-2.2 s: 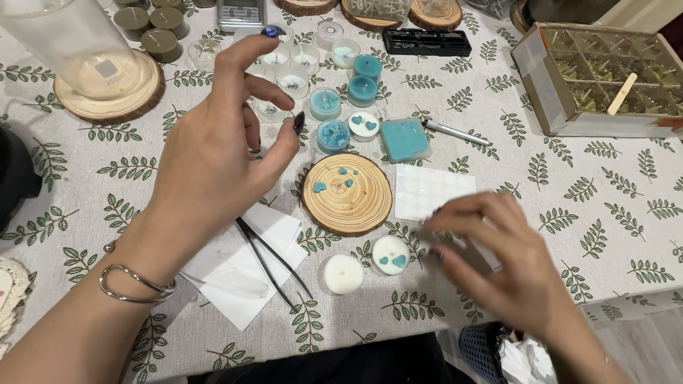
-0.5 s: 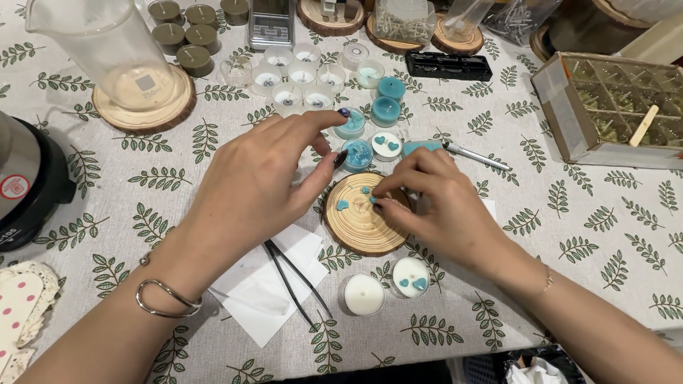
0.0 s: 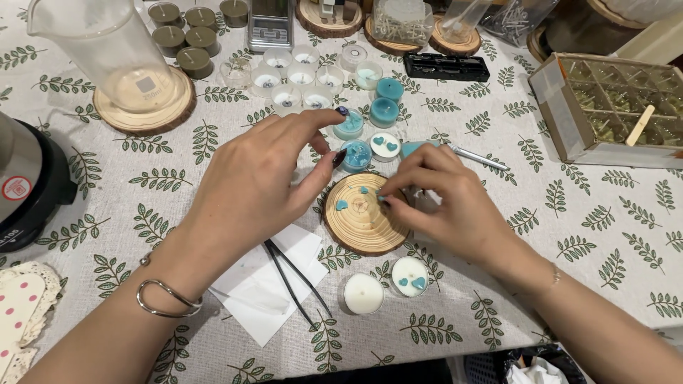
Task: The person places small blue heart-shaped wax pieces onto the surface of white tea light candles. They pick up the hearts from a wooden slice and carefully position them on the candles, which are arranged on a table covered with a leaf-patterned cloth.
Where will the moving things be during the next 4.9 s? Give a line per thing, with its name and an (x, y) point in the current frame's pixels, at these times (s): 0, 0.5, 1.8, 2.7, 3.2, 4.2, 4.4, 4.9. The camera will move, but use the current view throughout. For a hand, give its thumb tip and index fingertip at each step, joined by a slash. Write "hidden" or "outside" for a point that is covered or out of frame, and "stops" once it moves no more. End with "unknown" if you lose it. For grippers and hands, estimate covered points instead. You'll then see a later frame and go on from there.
small blue wax heart: (380, 197) (383, 216) stops
right hand: (392, 210)/(385, 196) (394, 199)/(384, 188) (396, 197)/(388, 189) (398, 206)/(387, 192) (403, 210)/(393, 196) (411, 197)/(405, 191) (400, 177)/(394, 170) (373, 146)/(369, 146)

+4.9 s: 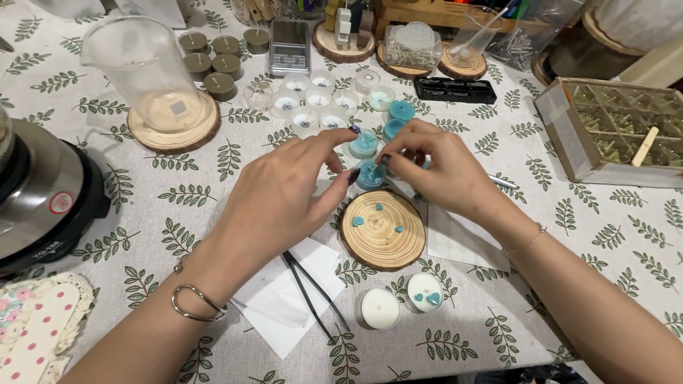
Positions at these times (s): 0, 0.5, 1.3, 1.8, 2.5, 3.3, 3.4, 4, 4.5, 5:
small blue wax scrap: (378, 206) (378, 206) (375, 206) (380, 137) hidden hidden hidden hidden hidden hidden
left hand: (346, 177)/(350, 138) (357, 185)/(351, 179) (342, 199)/(343, 188) (340, 191)/(340, 180) (332, 179)/(336, 164) (338, 186)/(341, 169) (338, 186)/(340, 171) (335, 184)/(338, 169) (332, 182)/(337, 166) (330, 180)/(335, 163)
right hand: (387, 162)/(383, 161) (433, 170)/(425, 164) (381, 217)/(380, 203) (387, 145)/(386, 137) (415, 175)/(404, 169) (404, 186)/(403, 182) (412, 170)/(411, 171) (377, 132)/(376, 126) (381, 144)/(379, 137) (370, 215)/(362, 195)

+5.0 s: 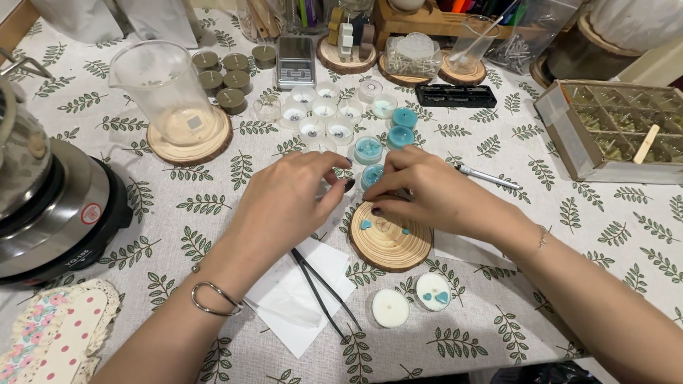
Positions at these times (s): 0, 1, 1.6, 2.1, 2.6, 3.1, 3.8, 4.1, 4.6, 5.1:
large blue wax heart: (365, 224) (365, 224) (365, 224) (372, 231) (398, 304) (405, 322) (403, 318) stops
left hand: (339, 183)/(342, 167) (334, 181)/(339, 168) (341, 184)/(342, 167) (340, 184)/(341, 168) (343, 190)/(344, 173) (343, 192)/(345, 173) (346, 192)/(348, 172) (347, 192)/(348, 172) (346, 193)/(347, 175) (343, 177)/(347, 146)
right hand: (378, 215)/(369, 197) (385, 138)/(383, 132) (378, 228)/(363, 213) (385, 238)/(380, 225) (414, 314)/(406, 300) (426, 331)/(412, 314) (421, 326)/(411, 307) (421, 323)/(409, 304) (421, 326)/(407, 308) (451, 248)/(437, 231)

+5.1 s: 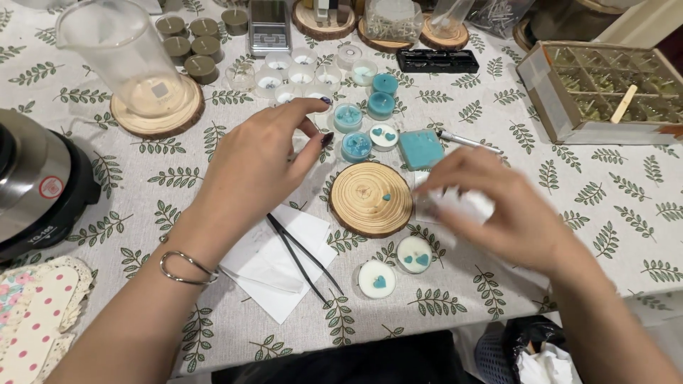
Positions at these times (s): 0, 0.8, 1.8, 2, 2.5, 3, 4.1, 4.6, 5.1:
white tea light candle: (376, 279) (376, 279) (376, 279) (376, 279) (376, 279) (376, 279) (380, 289) (412, 118) (408, 112)
large blue wax heart: (379, 282) (379, 284) (385, 280) (386, 279) (388, 279) (388, 279) (390, 290) (399, 197) (407, 116)
left hand: (318, 142)/(321, 109) (321, 147)/(325, 113) (327, 148)/(325, 118) (325, 147)/(325, 116) (327, 150)/(327, 118) (326, 152)/(326, 120) (293, 118)/(294, 83) (298, 128)/(299, 91) (307, 134)/(308, 97)
right hand: (429, 213)/(416, 197) (386, 298)/(383, 274) (397, 288)/(388, 271) (403, 277)/(394, 259) (406, 296)/(387, 276) (397, 291)/(389, 272) (396, 315)/(370, 268) (410, 133)/(427, 116) (418, 113)/(434, 112)

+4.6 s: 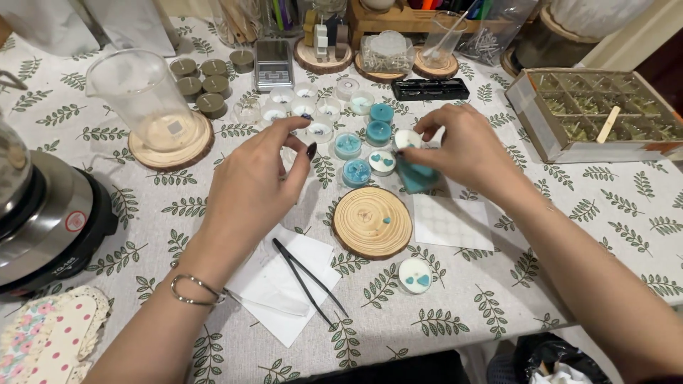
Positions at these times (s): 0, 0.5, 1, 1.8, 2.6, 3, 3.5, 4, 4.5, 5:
white tea light candle with two blue hearts: (414, 275) (414, 275) (414, 275) (443, 206) (411, 121) stops
large blue wax heart: (398, 213) (401, 143) stops
small blue wax heart: (386, 220) (386, 220) (386, 220) (386, 220) (386, 220) (386, 220) (386, 218) (398, 173) (407, 138) (408, 138)
left hand: (303, 156)/(303, 124) (311, 162)/(311, 129) (329, 179)/(334, 148) (331, 181)/(336, 149) (341, 190)/(341, 163) (331, 174)/(332, 150) (327, 176)/(326, 148) (327, 176)/(325, 148) (326, 174)/(326, 146) (320, 172)/(319, 140)
right hand: (406, 155)/(421, 138) (412, 136)/(427, 134) (442, 226)/(419, 215) (445, 225)/(443, 184) (420, 143)/(418, 128) (398, 225)/(384, 210) (388, 230)/(386, 217) (423, 151)/(422, 145) (414, 140)/(411, 132) (424, 133)/(419, 125)

